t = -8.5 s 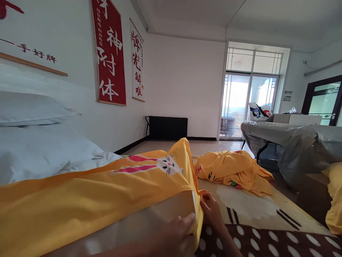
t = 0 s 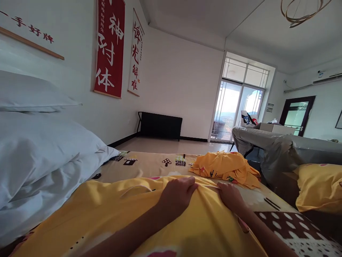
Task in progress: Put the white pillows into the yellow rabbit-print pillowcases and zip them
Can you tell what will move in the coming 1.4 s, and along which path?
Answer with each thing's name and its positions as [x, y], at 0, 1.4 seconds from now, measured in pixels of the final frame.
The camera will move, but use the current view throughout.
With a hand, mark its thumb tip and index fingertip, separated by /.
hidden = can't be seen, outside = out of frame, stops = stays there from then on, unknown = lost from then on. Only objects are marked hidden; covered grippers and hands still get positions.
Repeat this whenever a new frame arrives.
yellow rabbit-print pillowcase: [147, 218] [157, 214]
left hand: [193, 185]/[189, 195] [232, 219]/[224, 211]
right hand: [221, 190]/[218, 192] [225, 184]/[219, 181]

